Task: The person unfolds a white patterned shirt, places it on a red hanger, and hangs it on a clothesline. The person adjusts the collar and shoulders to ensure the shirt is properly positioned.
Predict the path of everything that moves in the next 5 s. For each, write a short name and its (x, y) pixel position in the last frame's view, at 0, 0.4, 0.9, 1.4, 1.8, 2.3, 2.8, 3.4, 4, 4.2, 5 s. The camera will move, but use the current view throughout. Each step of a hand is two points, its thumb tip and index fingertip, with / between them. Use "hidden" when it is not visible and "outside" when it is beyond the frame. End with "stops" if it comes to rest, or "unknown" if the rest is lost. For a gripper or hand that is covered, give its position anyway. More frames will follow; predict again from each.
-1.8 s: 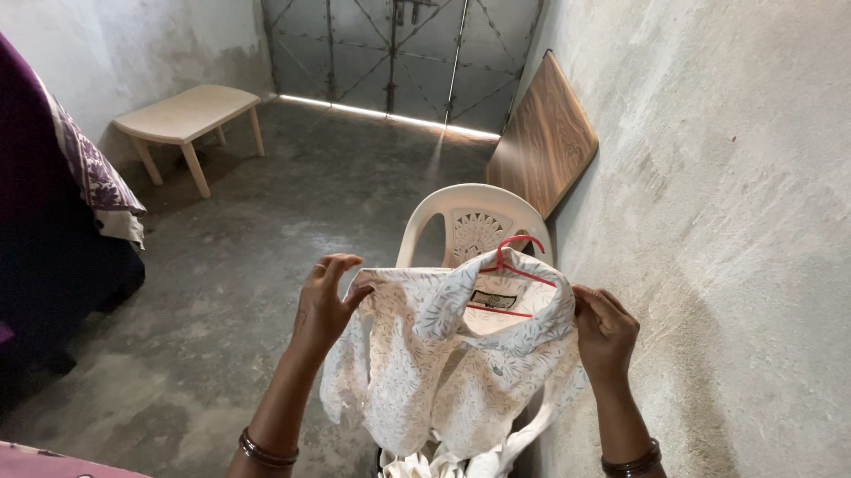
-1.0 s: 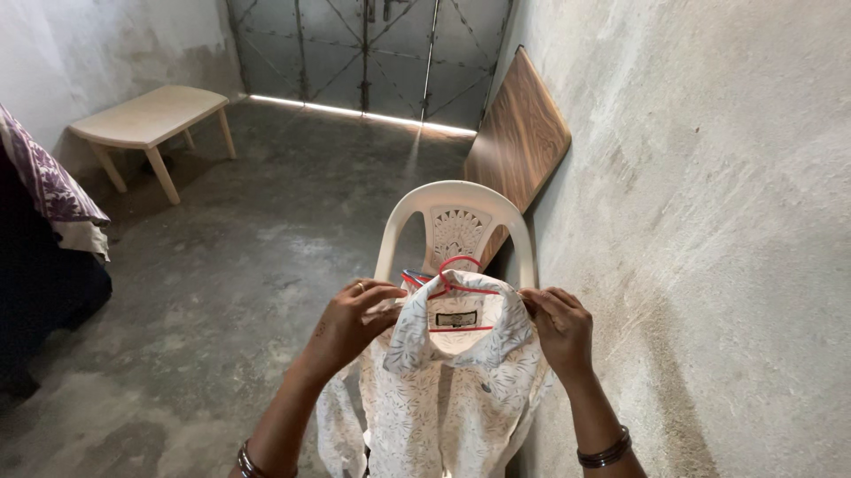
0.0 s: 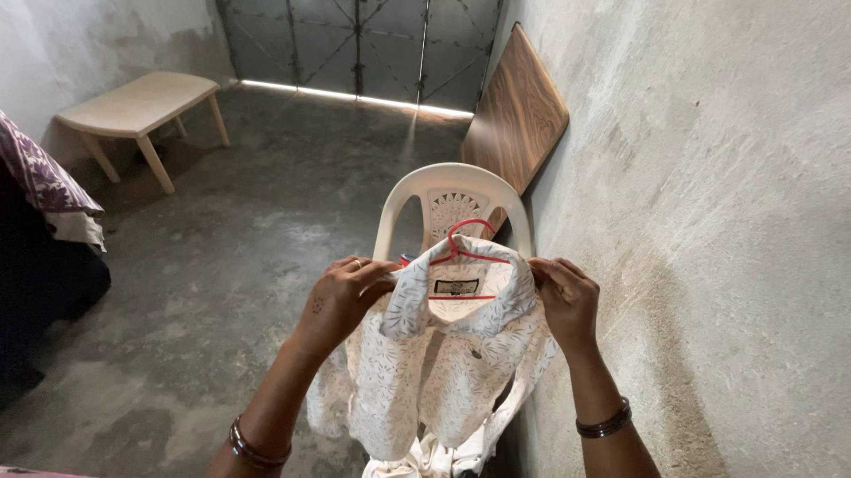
white patterned shirt: (432, 352) (419, 336) (397, 312) (385, 307) (389, 310) (389, 330) (396, 337) (394, 347) (379, 347) (368, 345) (330, 334)
red hanger: (456, 252) (455, 221) (415, 183) (404, 181) (413, 179) (430, 206) (424, 215) (393, 239) (392, 227) (393, 219) (346, 181)
left hand: (397, 288)/(400, 270) (383, 248)/(384, 246) (339, 219)/(343, 211) (327, 217)/(329, 207) (337, 219)/(339, 212) (352, 236)/(357, 229) (354, 246)/(354, 234) (349, 246)/(344, 247) (333, 263)/(337, 242) (279, 270)/(286, 252) (177, 265)/(174, 257)
right hand: (538, 272)/(532, 258) (539, 252)/(535, 238) (531, 250)/(536, 229) (537, 254)/(534, 243) (524, 255)/(528, 226) (512, 241)/(506, 230) (511, 245)/(504, 235) (484, 253)/(478, 244) (477, 244)/(472, 237) (478, 235)/(474, 226) (452, 223)/(446, 197)

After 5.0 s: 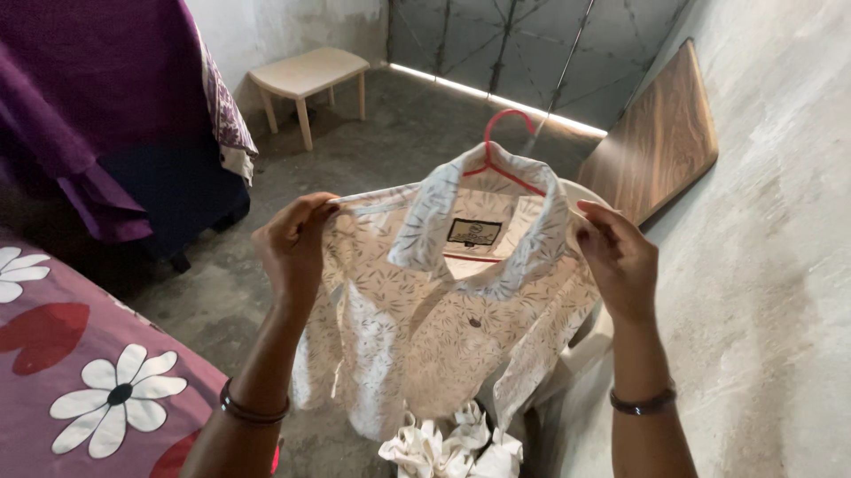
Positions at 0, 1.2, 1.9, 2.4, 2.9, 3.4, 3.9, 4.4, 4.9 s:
white patterned shirt: (432, 305) (378, 263) (381, 245) stops
red hanger: (489, 166) (404, 108) (396, 97) (391, 98) (390, 99) stops
left hand: (330, 203)/(330, 196) (246, 164)/(242, 154) (240, 159)/(235, 151) (241, 160)/(233, 155) (243, 163)/(235, 158) (243, 169)/(234, 164) stops
right hand: (583, 235)/(584, 207) (518, 162)/(522, 155) (514, 155)/(514, 146) (504, 152)/(504, 143) stops

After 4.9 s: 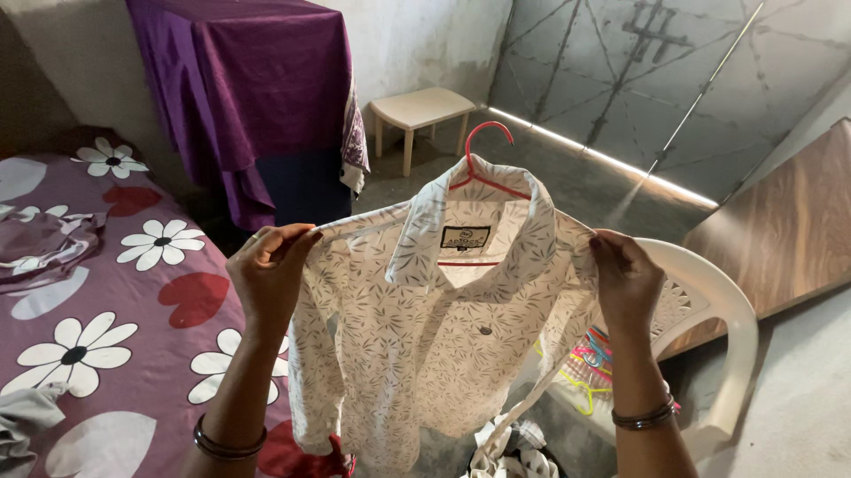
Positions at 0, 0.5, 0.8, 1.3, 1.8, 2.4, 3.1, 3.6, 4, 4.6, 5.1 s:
white patterned shirt: (432, 323) (431, 325) (430, 325) (427, 316) (425, 307) (424, 319) (415, 303) (422, 316) (428, 310) (440, 291) (443, 299)
red hanger: (472, 178) (472, 179) (471, 180) (465, 177) (459, 173) (459, 173) (458, 173) (457, 165) (459, 159) (467, 156) (467, 156)
left hand: (313, 231)/(307, 226) (313, 231)/(307, 225) (313, 232)/(305, 227) (307, 232)/(299, 227) (304, 231)/(296, 226) (301, 232)/(293, 227) (298, 230)/(291, 225) (296, 227)/(286, 221) (300, 227)/(292, 220) (316, 228)/(306, 223) (317, 227)/(309, 223)
right hand: (595, 243)/(596, 233) (594, 243)/(595, 234) (592, 241)/(594, 233) (585, 237)/(585, 229) (579, 230)/(579, 223) (579, 231)/(579, 223) (572, 230)/(574, 222) (574, 223)/(575, 214) (573, 213)/(574, 205) (573, 206)/(574, 199) (572, 205)/(571, 197)

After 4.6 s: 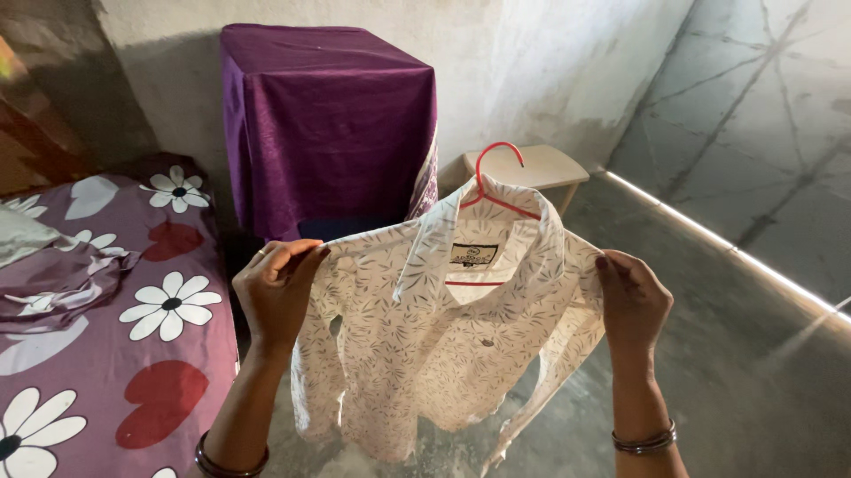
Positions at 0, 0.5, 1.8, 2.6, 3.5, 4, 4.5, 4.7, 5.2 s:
white patterned shirt: (436, 329) (438, 339) (422, 326) (428, 321) (439, 318) (437, 316) (432, 313) (429, 310) (425, 303)
red hanger: (483, 197) (483, 196) (471, 193) (471, 181) (478, 178) stops
left hand: (322, 248)/(314, 242) (323, 248)/(317, 243) (311, 240)/(305, 234) (309, 234)/(302, 229) (319, 237)/(313, 230) (317, 237)/(311, 230) (310, 234)/(303, 228) (308, 232)/(302, 225) (308, 226)/(302, 220)
right hand: (603, 262)/(606, 253) (602, 260)/(603, 251) (590, 261)/(593, 251) (590, 245)/(591, 236) (592, 240)/(594, 230) stops

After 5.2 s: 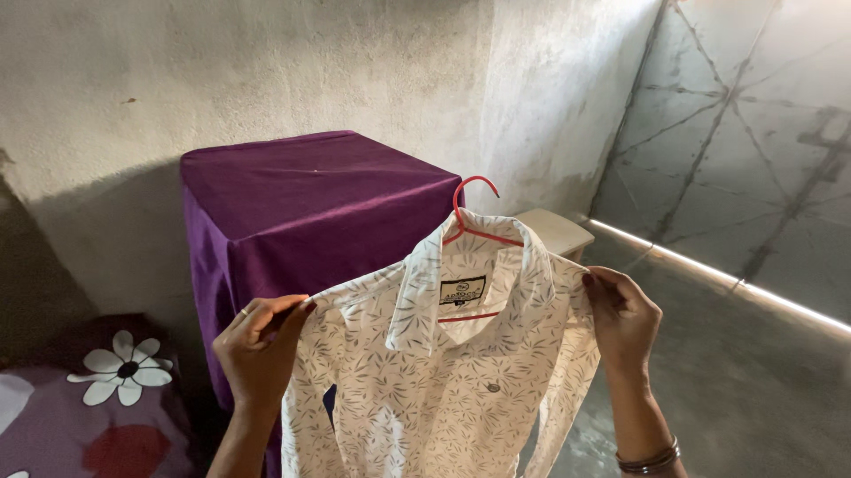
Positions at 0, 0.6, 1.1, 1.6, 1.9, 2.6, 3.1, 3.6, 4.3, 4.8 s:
white patterned shirt: (433, 369) (433, 365) (437, 357) (446, 358) (451, 351) (453, 308) (449, 281) (442, 265) (436, 263) (431, 256)
red hanger: (464, 231) (464, 226) (465, 217) (464, 214) (467, 206) (468, 139) (465, 100) (469, 67) (461, 64) (457, 49)
left hand: (306, 305)/(300, 300) (305, 305)/(299, 301) (299, 304)/(294, 301) (302, 316)/(296, 311) (304, 311)/(298, 308) (296, 246)/(288, 239) (292, 211)/(283, 208) (283, 189)/(273, 184) (274, 187)/(265, 181) (267, 180)/(255, 171)
right hand: (590, 280)/(591, 269) (588, 273)/(589, 262) (588, 260)/(589, 246) (589, 252)/(590, 241) (596, 241)/(598, 230) (602, 184)/(604, 173) (602, 142)/(604, 137) (606, 117)/(607, 113) (599, 113)/(605, 105) (606, 97)/(610, 91)

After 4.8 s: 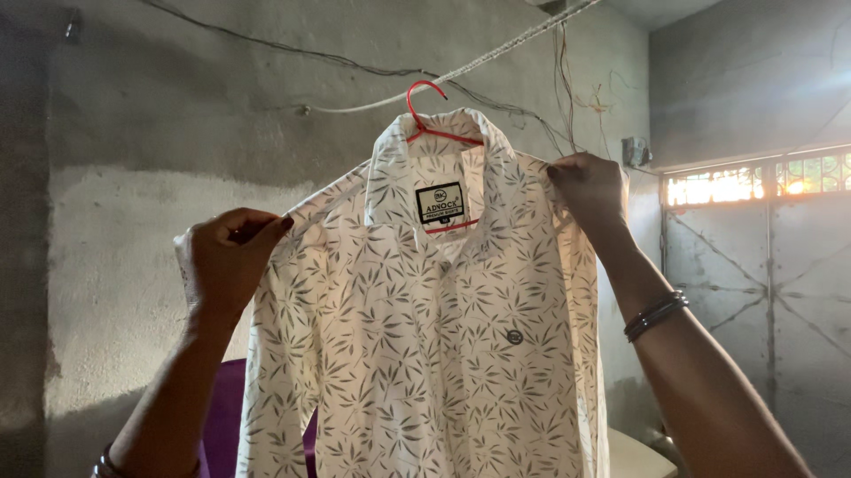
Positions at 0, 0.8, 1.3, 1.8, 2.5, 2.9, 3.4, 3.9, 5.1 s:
white patterned shirt: (425, 312) (422, 306) (422, 298) (421, 295) (418, 290) (417, 292) (421, 295) (422, 297) (425, 312)
red hanger: (424, 131) (419, 113) (416, 105) (414, 99) (416, 95) (416, 97) (417, 103) (421, 108) (426, 126)
left hand: (283, 221)/(275, 216) (278, 201)/(271, 198) (278, 194)/(272, 192) (276, 188)/(270, 188) (279, 178)/(272, 178) (278, 180)/(272, 180) (284, 184)/(277, 184) (287, 188)/(282, 189) (294, 202)/(286, 202)
right hand: (550, 171)/(553, 169) (549, 152)/(551, 150) (547, 142)/(549, 141) (548, 137)/(550, 134) (548, 138)/(552, 134) (547, 139)/(552, 138) (548, 144)/(552, 140) (549, 149)/(556, 144) (549, 169)/(554, 165)

